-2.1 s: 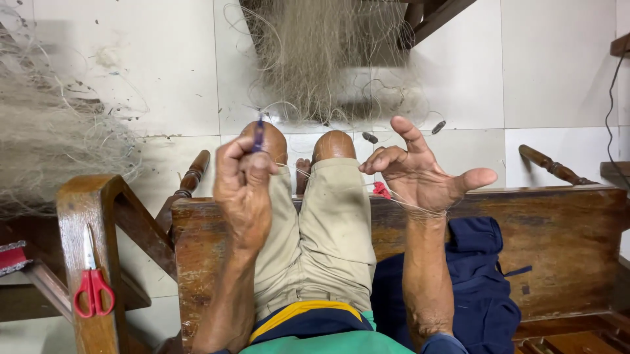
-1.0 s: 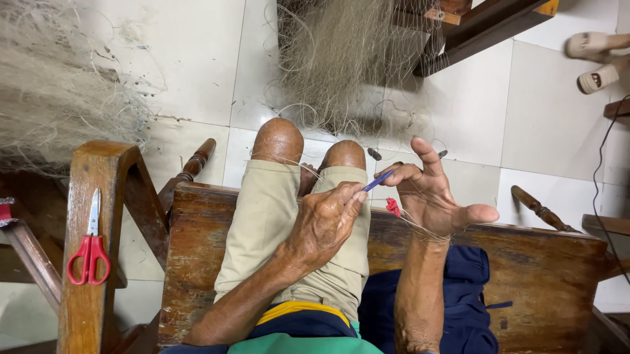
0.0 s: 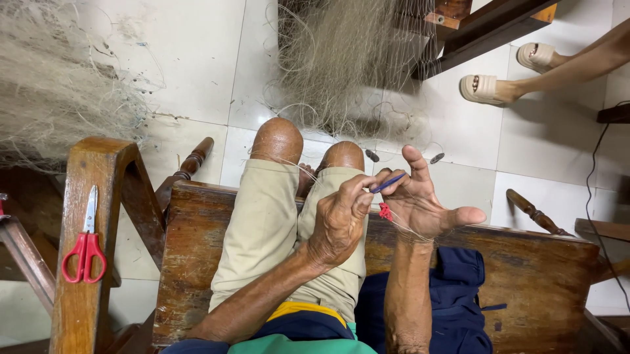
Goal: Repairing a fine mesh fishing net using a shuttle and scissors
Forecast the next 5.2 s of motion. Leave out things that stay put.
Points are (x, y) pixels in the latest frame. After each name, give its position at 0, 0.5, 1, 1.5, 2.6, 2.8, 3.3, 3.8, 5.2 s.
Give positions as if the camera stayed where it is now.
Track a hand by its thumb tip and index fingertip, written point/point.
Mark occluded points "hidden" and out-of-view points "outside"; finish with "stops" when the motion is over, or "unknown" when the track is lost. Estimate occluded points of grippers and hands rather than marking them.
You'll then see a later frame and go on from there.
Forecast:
dark blue netting shuttle: (387, 184) (413, 199) (415, 192) (397, 130) (323, 120) (318, 143) (309, 188) (319, 216) (363, 232)
cord loop with red ribbon: (385, 211) (392, 219) (387, 219) (388, 215) (398, 218) (401, 217) (401, 217) (399, 211) (400, 218)
left hand: (374, 192)/(380, 172) (393, 200)/(408, 188) (401, 197)/(413, 180) (389, 144)/(398, 132) (321, 131)/(332, 126) (315, 158)/(328, 153) (306, 199)/(314, 195) (317, 230)/(324, 228) (356, 240)/(362, 238)
right hand: (483, 223)/(407, 148) (494, 233)/(426, 153) (487, 235)/(418, 153) (491, 229)/(422, 154) (510, 228)/(442, 160) (514, 227)/(447, 159) (509, 224)/(445, 159) (494, 209)/(436, 151) (492, 211)/(440, 161)

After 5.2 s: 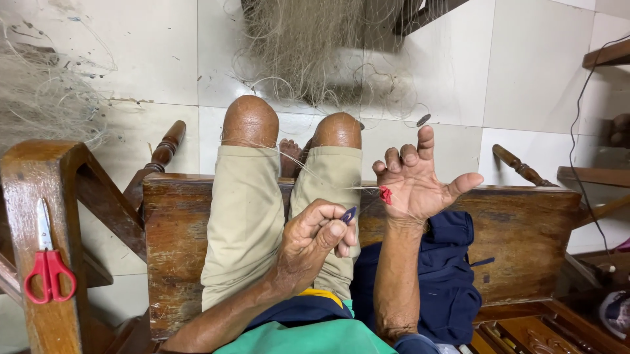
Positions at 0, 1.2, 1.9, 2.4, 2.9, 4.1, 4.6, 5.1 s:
dark blue netting shuttle: (348, 216) (346, 137) (304, 188) (284, 183) (295, 137) (291, 144) (277, 135) (259, 134)
cord loop with red ribbon: (386, 195) (374, 201) (374, 202) (374, 206) (364, 215) (388, 196) (370, 182) (347, 188)
fine mesh fishing net: (307, 44) (307, 44) (334, 34) (345, 29) (335, 18) (360, 46) (358, 38) (348, 42)
left hand: (340, 226)/(347, 222) (353, 147)/(349, 134) (328, 182)/(328, 176) (309, 175)/(313, 172) (316, 146)/(320, 151) (318, 157)/(319, 162) (303, 145)/(305, 151) (287, 147)/(290, 155)
right hand: (481, 179)/(426, 130) (479, 175)/(418, 132) (470, 187)/(413, 138) (470, 194)/(401, 138) (468, 202)/(379, 144) (481, 189)/(438, 120) (466, 186)/(486, 136) (465, 189)/(504, 162)

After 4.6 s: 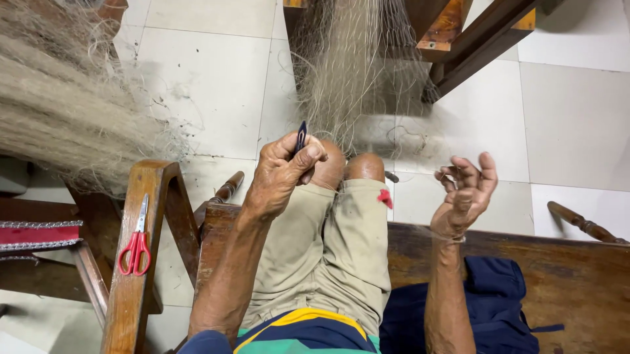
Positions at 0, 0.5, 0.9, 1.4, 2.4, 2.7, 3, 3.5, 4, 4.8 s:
dark blue netting shuttle: (300, 139) (287, 134) (290, 137) (299, 138) (276, 131) (267, 136) (274, 141) (269, 139) (267, 135) (288, 118)
cord loop with red ribbon: (385, 199) (362, 198) (361, 202) (362, 207) (353, 183) (334, 204) (340, 198) (340, 195) (333, 194) (339, 179)
fine mesh fishing net: (349, 71) (343, 71) (341, 69) (340, 76) (345, 65) (355, 62) (361, 49) (356, 43) (364, 42) (352, 40)
left hand: (318, 145)/(321, 152) (304, 142)/(309, 152) (307, 144)/(306, 155) (315, 142)/(317, 147) (295, 133)/(296, 141) (288, 140)/(287, 147) (292, 144)/(293, 151) (287, 141)/(288, 148) (284, 139)/(285, 146) (306, 119)/(306, 124)
right hand: (468, 193)/(488, 156) (463, 192)/(500, 171) (487, 209)/(527, 184) (483, 213)/(498, 188) (507, 214)/(558, 195) (495, 229)/(506, 198) (495, 232)/(500, 204) (505, 224)/(526, 202) (487, 221)/(488, 201) (495, 171)/(485, 150)

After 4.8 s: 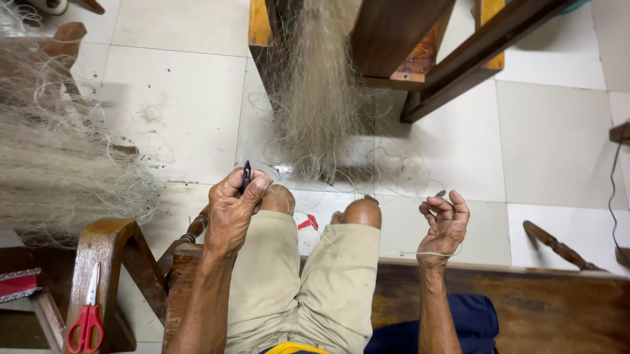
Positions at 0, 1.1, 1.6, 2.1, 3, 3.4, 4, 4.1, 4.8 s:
dark blue netting shuttle: (246, 177) (259, 153) (248, 215) (300, 241) (246, 253) (214, 253) (273, 243) (283, 242) (313, 216)
cord loop with red ribbon: (309, 222) (333, 209) (315, 250) (377, 278) outside outside (339, 337) (340, 312) (364, 276)
fine mesh fishing net: (315, 88) (325, 107) (311, 118) (331, 134) (337, 198) (334, 212) (332, 168) (333, 161) (330, 134)
left hand: (265, 178)/(267, 181) (279, 162)/(280, 169) (268, 213)/(274, 216) (315, 237)/(315, 240) (277, 249)/(279, 245) (248, 249)/(250, 250) (294, 241)/(295, 244) (302, 240)/(303, 242) (328, 210)/(330, 216)
right hand: (463, 222)/(455, 194) (502, 215)/(537, 200) (467, 236)/(464, 211) (518, 269)/(486, 233) (523, 343)/(453, 309) outside/(428, 320) (522, 268)/(480, 246) (507, 263)/(471, 245) (443, 247)/(415, 244)

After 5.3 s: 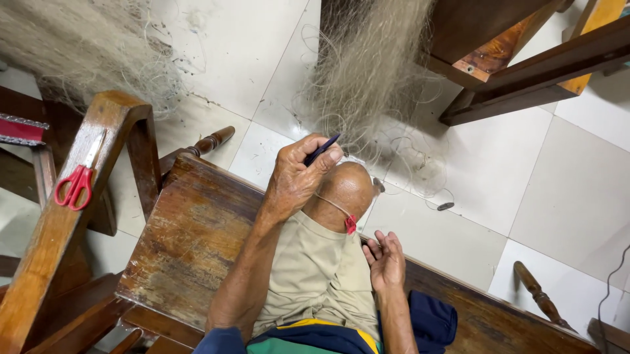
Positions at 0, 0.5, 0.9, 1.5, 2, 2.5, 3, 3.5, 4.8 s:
dark blue netting shuttle: (321, 149) (313, 133) (332, 133) (346, 155) (350, 162) (319, 165) (299, 163) (309, 162) (309, 173)
fine mesh fishing net: (374, 69) (364, 73) (362, 78) (356, 85) (352, 82) (356, 86) (356, 88) (362, 90) (361, 78)
left hand: (339, 150)/(338, 156) (330, 135)/(330, 137) (344, 135)/(344, 135) (346, 153)/(350, 152) (352, 163)/(355, 156) (337, 163)/(340, 155) (311, 158)/(320, 147) (320, 162)/(326, 154) (317, 167)/(320, 162)
right hand: (387, 237)/(392, 232) (405, 209)/(414, 194) (384, 150)/(384, 132) (381, 159)/(390, 140) (361, 160)/(362, 154) (387, 164)/(385, 163) (401, 168)/(397, 169) (385, 196)/(385, 175) (373, 171)/(387, 152)

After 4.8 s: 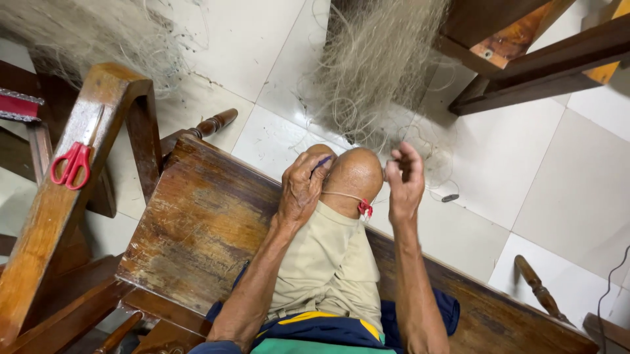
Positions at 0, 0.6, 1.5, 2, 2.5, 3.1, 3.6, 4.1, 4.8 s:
dark blue netting shuttle: (320, 164) (320, 135) (290, 167) (280, 208) (258, 200) (248, 203) (227, 216) (236, 225) (256, 216)
cord loop with red ribbon: (364, 208) (365, 186) (328, 244) stops
fine mesh fishing net: (379, 64) (407, 20) (418, 27) (402, 46) (390, 54) (380, 66) (374, 74) stops
left hand: (328, 159)/(332, 153) (326, 130)/(331, 124) (297, 164)/(298, 153) (270, 206)/(283, 196) (263, 197)/(265, 188) (252, 199)/(256, 187) (241, 206)/(245, 195) (251, 212)/(258, 201) (262, 216)/(270, 208)
right hand: (385, 164)/(400, 144) (351, 189)/(357, 177) (460, 197)/(469, 190) (397, 244)/(398, 237) (400, 243)/(401, 225) (413, 228)/(414, 215) (437, 197)/(445, 190) (370, 137)/(377, 131) (375, 187)/(379, 176)

